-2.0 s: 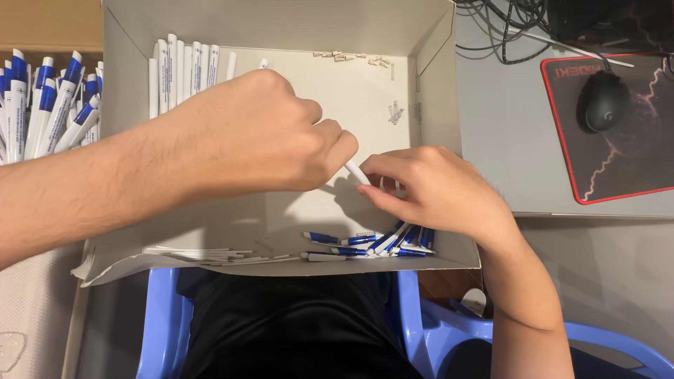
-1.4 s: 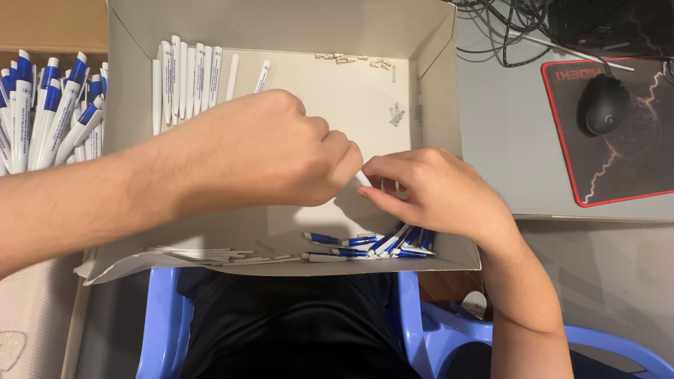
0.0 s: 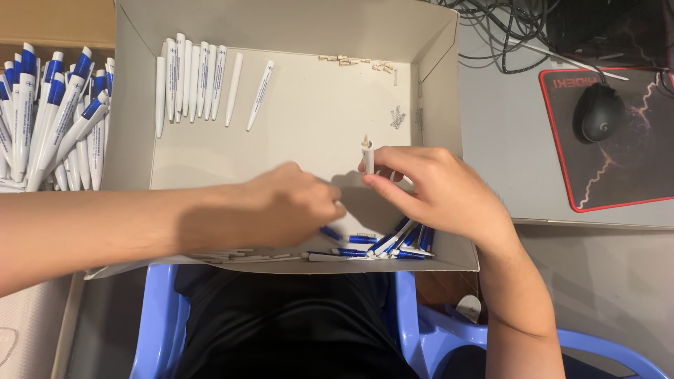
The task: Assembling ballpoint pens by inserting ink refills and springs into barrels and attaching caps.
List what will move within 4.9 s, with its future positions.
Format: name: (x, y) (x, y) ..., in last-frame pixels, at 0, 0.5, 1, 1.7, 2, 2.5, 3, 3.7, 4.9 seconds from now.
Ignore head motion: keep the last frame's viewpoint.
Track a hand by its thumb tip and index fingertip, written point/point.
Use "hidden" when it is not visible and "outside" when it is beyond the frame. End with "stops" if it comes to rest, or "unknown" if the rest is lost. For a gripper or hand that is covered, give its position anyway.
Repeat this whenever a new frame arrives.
white pen barrel: (369, 164) (363, 157) (362, 164) (360, 169) (363, 178) (347, 199) (346, 194) (350, 184) (350, 184)
blue and white pen cap: (329, 233) (288, 130) (291, 133) (304, 148) (297, 173) (270, 215) (264, 202) (277, 195) (279, 192)
small tan clicker piece: (366, 142) (340, 135) (332, 146) hidden hidden hidden hidden hidden hidden
left hand: (310, 213)/(320, 220) (273, 138)/(270, 126) (277, 131)/(283, 124) (292, 148)/(298, 137) (287, 181)/(301, 151) (270, 219)/(279, 206) (273, 208)/(285, 188) (285, 199)/(293, 184) (282, 194)/(290, 185)
right hand: (369, 179)/(384, 186) (374, 172)/(366, 173) (373, 175)/(371, 181) (373, 178)/(363, 177) (383, 183)/(350, 168) (367, 200)/(350, 191) (370, 208)/(345, 176) (381, 194)/(364, 169) (397, 182)/(388, 182)

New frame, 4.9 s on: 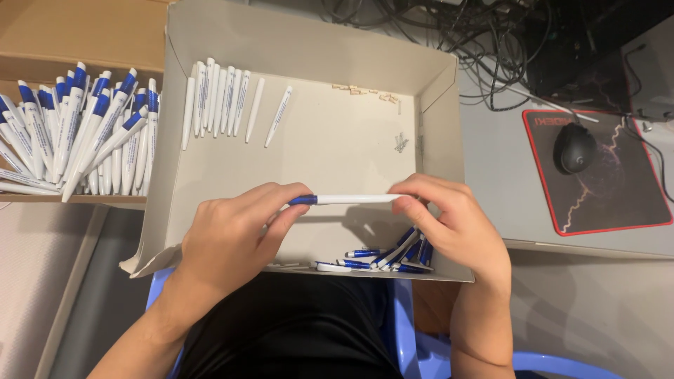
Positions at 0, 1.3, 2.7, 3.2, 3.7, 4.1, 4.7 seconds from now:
right hand: (400, 198)/(392, 199) (395, 210)/(394, 203) (401, 195)/(386, 200) (396, 199)/(395, 209) (401, 185)/(398, 198) stops

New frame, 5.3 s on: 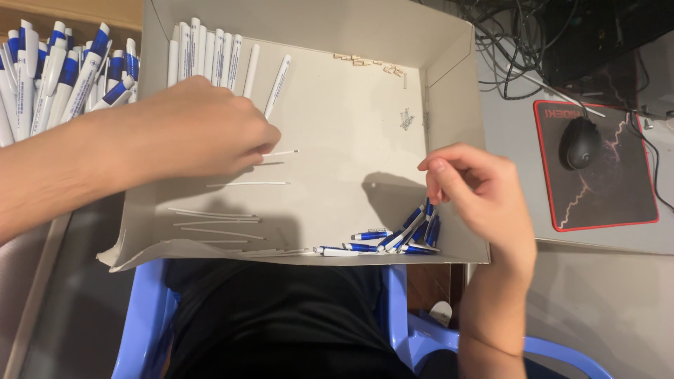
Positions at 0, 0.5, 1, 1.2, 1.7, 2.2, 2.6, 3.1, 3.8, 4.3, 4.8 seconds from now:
white printed pen barrel: (277, 87) (277, 87) (277, 87) (277, 87) (277, 87) (277, 87) (277, 87) (277, 87) (277, 88) (286, 94) (348, 163)
thin white ink refill: (270, 154) (259, 145) (259, 152) (262, 152) (296, 163) (323, 182) (326, 184) (342, 177) (374, 139) (390, 130) (476, 122)
small metal spring: hidden hidden hidden hidden (373, 143) (366, 177) (365, 179) hidden hidden hidden (415, 151)
left hand: (250, 141)/(218, 151) (247, 154)/(243, 150) (244, 155)/(241, 157) (247, 157)/(243, 155) (286, 171)/(284, 165) (308, 186)/(284, 186) (307, 184)/(279, 187) (339, 188)/(326, 178) (272, 91)/(245, 88) (256, 104)/(250, 119) (337, 177)/(330, 173)
right hand: (434, 161)/(423, 175) (418, 122)/(418, 122) (419, 111)/(413, 124) (410, 100)/(411, 109) (377, 149)/(367, 141) (361, 189)/(353, 174) (362, 191)/(354, 176) (354, 185)/(353, 180) (403, 152)/(403, 157) (409, 151)/(408, 158) (432, 146)/(426, 141)

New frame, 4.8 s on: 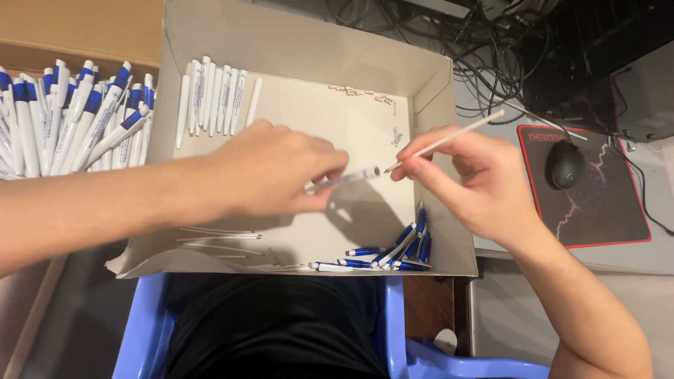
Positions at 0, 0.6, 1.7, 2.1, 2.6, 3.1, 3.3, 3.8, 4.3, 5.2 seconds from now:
white printed pen barrel: (339, 181) (339, 186) (352, 192) (353, 194) stops
thin white ink refill: (445, 140) (423, 154) hidden hidden hidden hidden hidden hidden hidden hidden
small metal spring: (394, 166) (377, 172) hidden hidden hidden hidden hidden hidden hidden hidden
small tan clicker piece: hidden hidden hidden hidden hidden hidden hidden (363, 166) (359, 190) (357, 194)
left hand: (328, 193)/(322, 189) (322, 195)/(313, 194) (294, 151)/(299, 140) (301, 79)/(300, 86) (309, 85)/(310, 94) (326, 108)/(323, 101) (344, 143)/(349, 142) (353, 172)/(359, 179) (353, 189)/(354, 193) (358, 200)/(355, 196)
right hand: (408, 162)/(403, 158) (385, 172)/(379, 170) (362, 190)/(351, 182) (355, 201)/(350, 193) (356, 202)/(352, 195) (355, 203)/(351, 195) (355, 201)/(350, 194) (354, 204)/(346, 194) (354, 204)/(358, 202) (356, 206)/(351, 203)

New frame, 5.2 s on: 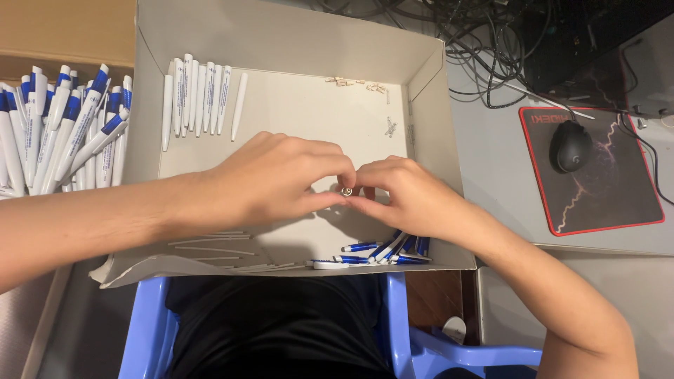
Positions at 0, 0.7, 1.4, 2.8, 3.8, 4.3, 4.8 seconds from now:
white printed pen barrel: (344, 195) (319, 184) (311, 167) (272, 177) (288, 175) (320, 183) hidden
small tan clicker piece: (347, 192) (327, 166) (312, 164) (319, 175) hidden hidden hidden
blue and white pen cap: hidden hidden (338, 192) (378, 160) (361, 170) (362, 179) (358, 188)
left hand: (347, 198)/(345, 193) (323, 176)/(321, 160) (309, 181)/(309, 160) (298, 181)/(316, 172) (314, 184)/(330, 171) (320, 202)/(341, 184) (332, 198)/(325, 186)
right hand: (346, 204)/(342, 201) (404, 235)/(398, 223) (374, 213)/(375, 202) (366, 173)/(361, 154) (349, 182)/(342, 164) (348, 190)/(342, 179) (345, 200)/(346, 215)

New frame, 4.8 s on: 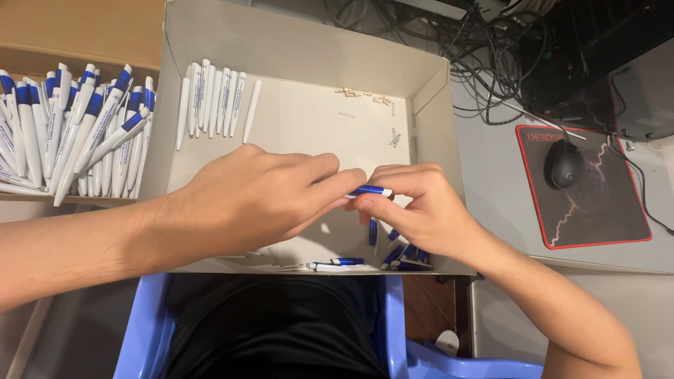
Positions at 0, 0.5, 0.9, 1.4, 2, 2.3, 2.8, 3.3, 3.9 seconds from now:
blue and white pen cap: (369, 191) (358, 190) (358, 192) (361, 192) (361, 195) (359, 196) stops
left hand: (344, 199)/(337, 187) (334, 197)/(307, 196) (342, 202)/(342, 175) (340, 194)/(307, 195) (342, 199)/(322, 190) (351, 218)/(338, 184) (326, 193)/(309, 199) (348, 208)/(327, 198) (353, 224)/(348, 187)
right hand: (356, 201)/(355, 215) (368, 197)/(368, 190) (371, 192)/(371, 202) (365, 203)/(358, 188) (357, 214)/(358, 186) (364, 203)/(359, 204) (361, 208)/(360, 193) (378, 193)/(378, 226) (373, 199)/(374, 218)

